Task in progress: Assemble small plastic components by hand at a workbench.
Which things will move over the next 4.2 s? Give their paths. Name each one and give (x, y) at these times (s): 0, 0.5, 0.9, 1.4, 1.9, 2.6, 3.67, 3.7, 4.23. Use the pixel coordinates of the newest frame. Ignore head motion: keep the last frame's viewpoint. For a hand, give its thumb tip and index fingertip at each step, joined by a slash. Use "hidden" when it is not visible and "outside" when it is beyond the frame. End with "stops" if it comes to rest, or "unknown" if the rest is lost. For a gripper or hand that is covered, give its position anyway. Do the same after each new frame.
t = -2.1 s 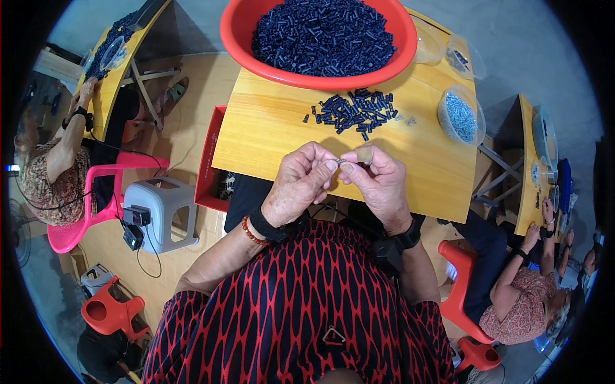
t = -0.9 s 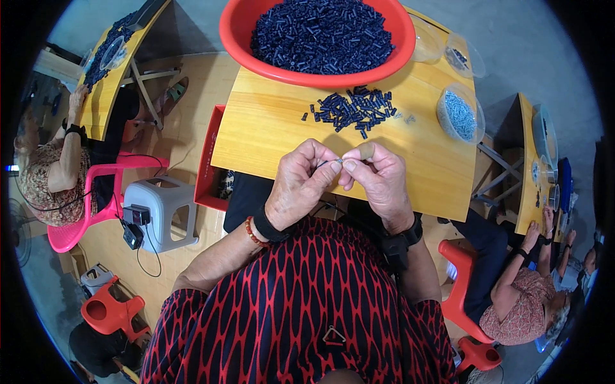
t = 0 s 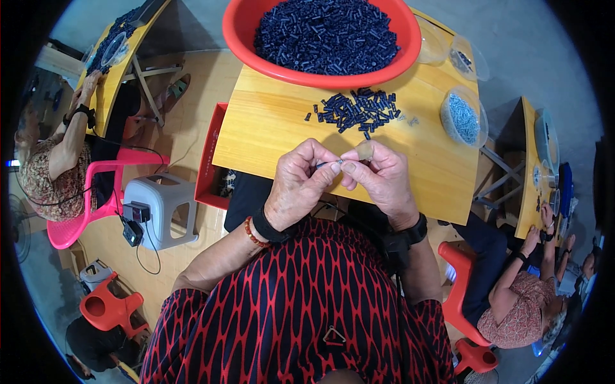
small dark blue plastic tube: (332, 162) (328, 163) (331, 165) (339, 162) (339, 163) (338, 161) (343, 162) (343, 162) (343, 157)
left hand: (339, 165)/(335, 165) (333, 164)/(329, 164) (337, 168)/(333, 167) (333, 160)/(333, 167) (335, 159)/(333, 170) (333, 160)/(330, 172) (340, 152)/(339, 162) stops

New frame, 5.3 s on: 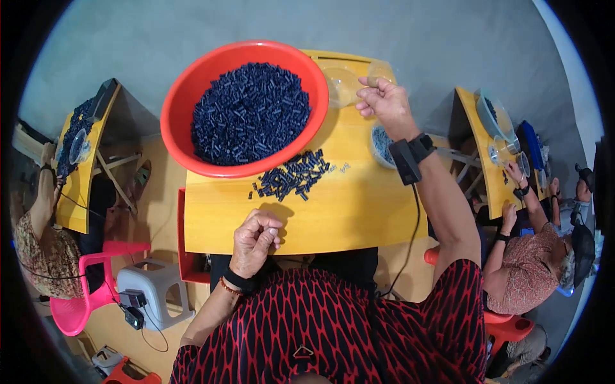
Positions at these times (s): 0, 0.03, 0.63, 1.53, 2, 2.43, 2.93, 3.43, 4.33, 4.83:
right hand: (362, 92)/(359, 89) (362, 94)/(359, 90) (344, 173)/(345, 169) (306, 208)/(305, 207) (288, 219)/(283, 215) (289, 220)/(285, 217) (294, 221)/(289, 220) (291, 222)/(294, 220) (289, 218)/(285, 217) (290, 223)/(286, 216)

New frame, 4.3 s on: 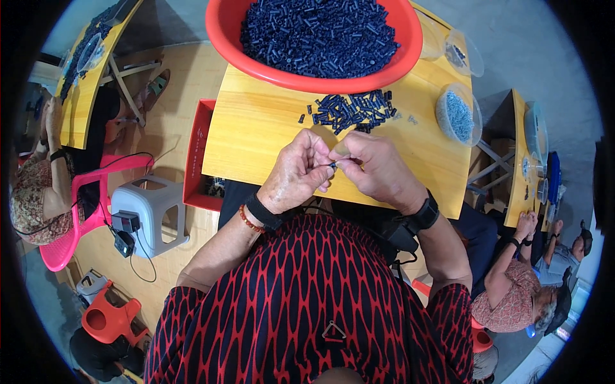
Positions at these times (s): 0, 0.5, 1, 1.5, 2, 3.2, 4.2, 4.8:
small dark blue plastic tube: (332, 165) (331, 162) (332, 160) (319, 157) (287, 142) (311, 155) (336, 170) (327, 165)
small dark blue plastic cap: hidden hidden hidden hidden hidden (320, 146) (340, 167) hidden
left hand: (331, 168)/(325, 154) (330, 164)/(321, 151) (331, 163)/(323, 148) (320, 161)/(318, 153) (284, 145)/(285, 139) (306, 158)/(309, 152) (332, 172)/(334, 168) (326, 170)/(327, 166)
right hand: (345, 160)/(341, 157) (343, 165)/(340, 157) (339, 165)/(338, 158) (332, 156)/(333, 153) (317, 128)/(309, 121) (327, 146)/(321, 139) (349, 163)/(348, 162) (338, 160)/(340, 166)

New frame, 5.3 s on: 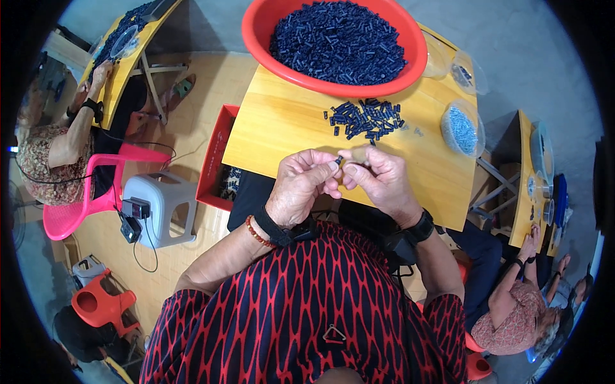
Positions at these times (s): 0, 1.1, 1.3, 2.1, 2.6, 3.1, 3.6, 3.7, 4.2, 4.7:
small dark blue plastic tube: (338, 161) (332, 172) (310, 164) (224, 137) (197, 148) hidden hidden hidden hidden hidden
small dark blue plastic tube: hidden hidden hidden hidden hidden hidden (339, 143) (329, 150) (344, 162) (335, 151)
left hand: (331, 163)/(335, 161) (330, 173)/(332, 173) (332, 175)/(331, 175) (221, 142)/(223, 135) (192, 150)/(191, 146) (200, 157)/(201, 151) (267, 148)/(266, 138) (309, 158)/(310, 147) (341, 163)/(342, 158) (336, 155)/(333, 152)
right hand: (347, 168)/(343, 158) (331, 189)/(339, 178) (331, 190)/(334, 176) (337, 135)/(343, 131) (334, 126)/(329, 121) (334, 122)/(334, 120) (342, 149)/(340, 142) (336, 153)/(335, 147) (353, 171)/(353, 164) (409, 137)/(410, 134)

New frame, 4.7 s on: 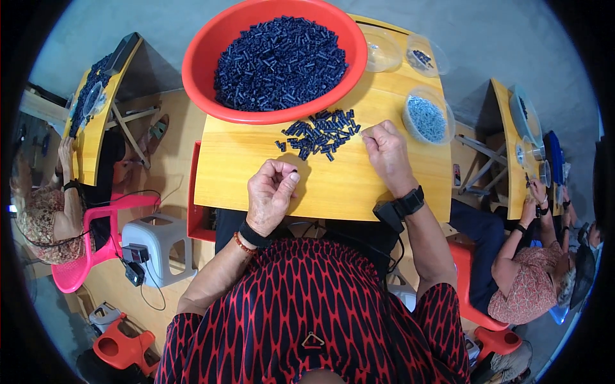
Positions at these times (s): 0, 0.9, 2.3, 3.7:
right hand: (370, 139)/(369, 135) (375, 147)/(375, 141) (311, 171)/(309, 162) (308, 168)/(306, 165)

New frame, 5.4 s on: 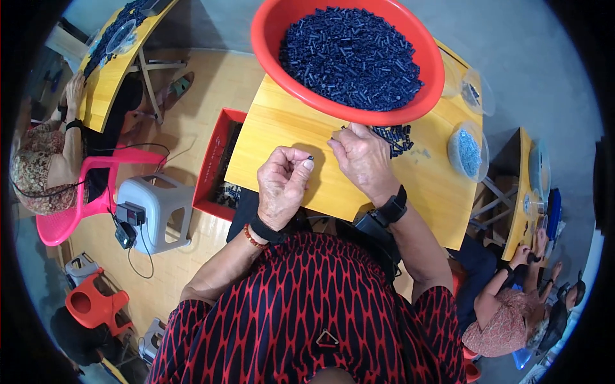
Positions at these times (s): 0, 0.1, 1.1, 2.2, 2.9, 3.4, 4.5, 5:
small dark blue plastic tube: (310, 157) (312, 157) (357, 203) (347, 197) (345, 191) (344, 195) (249, 141) hidden
small dark blue plastic cap: hidden hidden (367, 196) (349, 195) hidden hidden hidden hidden
left hand: (309, 162)/(305, 157) (311, 162)/(307, 157) (353, 204)/(354, 199) (343, 198)/(345, 195) (340, 192)/(343, 193) (337, 196)/(339, 200) (248, 148)/(245, 144) (208, 138)/(203, 139)
right hand: (337, 145)/(342, 141) (337, 145)/(343, 142) (375, 198)/(371, 190) (354, 193)/(354, 191) (344, 207)/(350, 181) (339, 205)/(345, 193) (372, 179)/(379, 173) (379, 163)/(388, 162)

